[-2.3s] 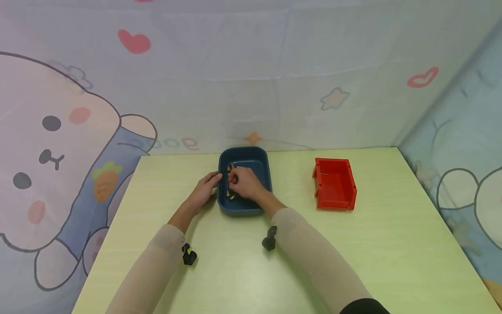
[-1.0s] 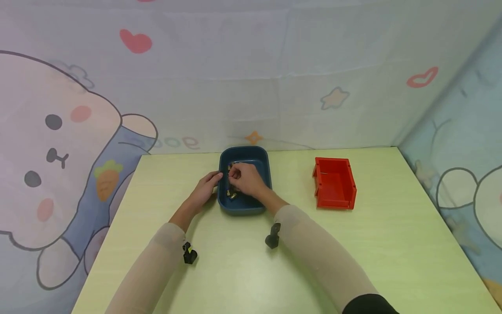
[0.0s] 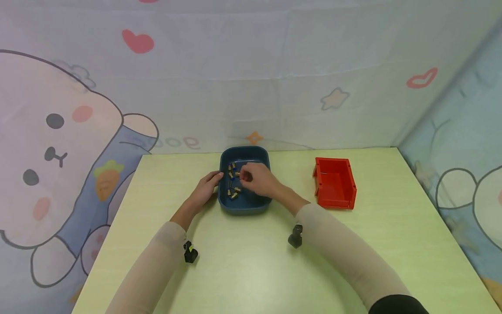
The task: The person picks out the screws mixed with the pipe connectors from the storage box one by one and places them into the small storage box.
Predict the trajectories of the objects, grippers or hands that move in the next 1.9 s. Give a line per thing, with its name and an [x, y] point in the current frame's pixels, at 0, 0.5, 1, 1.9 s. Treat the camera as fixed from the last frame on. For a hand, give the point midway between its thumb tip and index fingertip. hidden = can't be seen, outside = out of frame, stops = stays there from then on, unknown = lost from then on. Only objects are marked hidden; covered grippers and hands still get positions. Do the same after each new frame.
small dark metal screw: [241, 178] [249, 180] [256, 179] [272, 180]
right hand: [241, 180] [248, 181] [255, 180] [269, 180]

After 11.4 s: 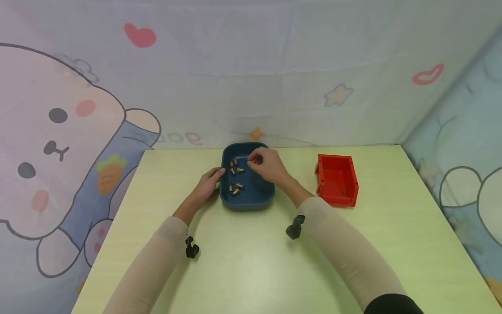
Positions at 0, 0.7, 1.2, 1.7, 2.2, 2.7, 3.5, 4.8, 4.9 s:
right hand: [247, 162] [239, 166] [236, 169] [234, 173] [233, 175] [233, 180] [234, 182] stops

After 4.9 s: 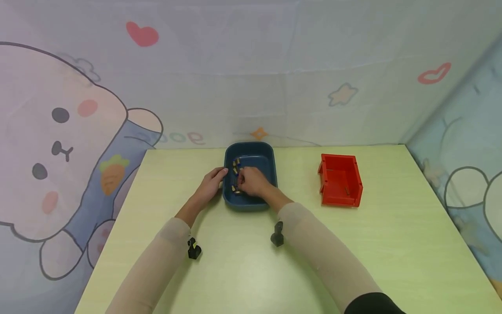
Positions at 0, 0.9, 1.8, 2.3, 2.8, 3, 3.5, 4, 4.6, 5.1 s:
small dark metal screw: hidden hidden hidden hidden [237, 180] [237, 180] [237, 178] [235, 175] [238, 173] [246, 175]
right hand: [239, 184] [238, 179] [242, 176] [238, 178] [237, 180] [237, 181] [236, 179] [236, 176] [238, 173] [246, 176]

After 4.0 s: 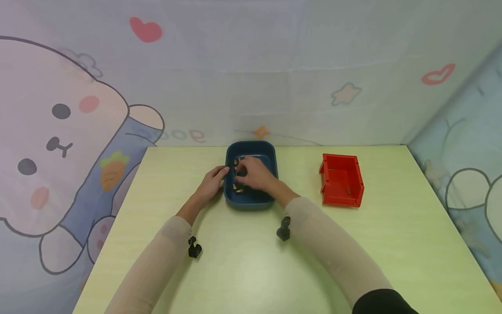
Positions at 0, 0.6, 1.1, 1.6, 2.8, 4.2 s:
small dark metal screw: [236, 174] [239, 172] [248, 173] [251, 174] [277, 170] [304, 161]
right hand: [237, 174] [239, 172] [247, 174] [250, 174] [273, 172] [300, 163]

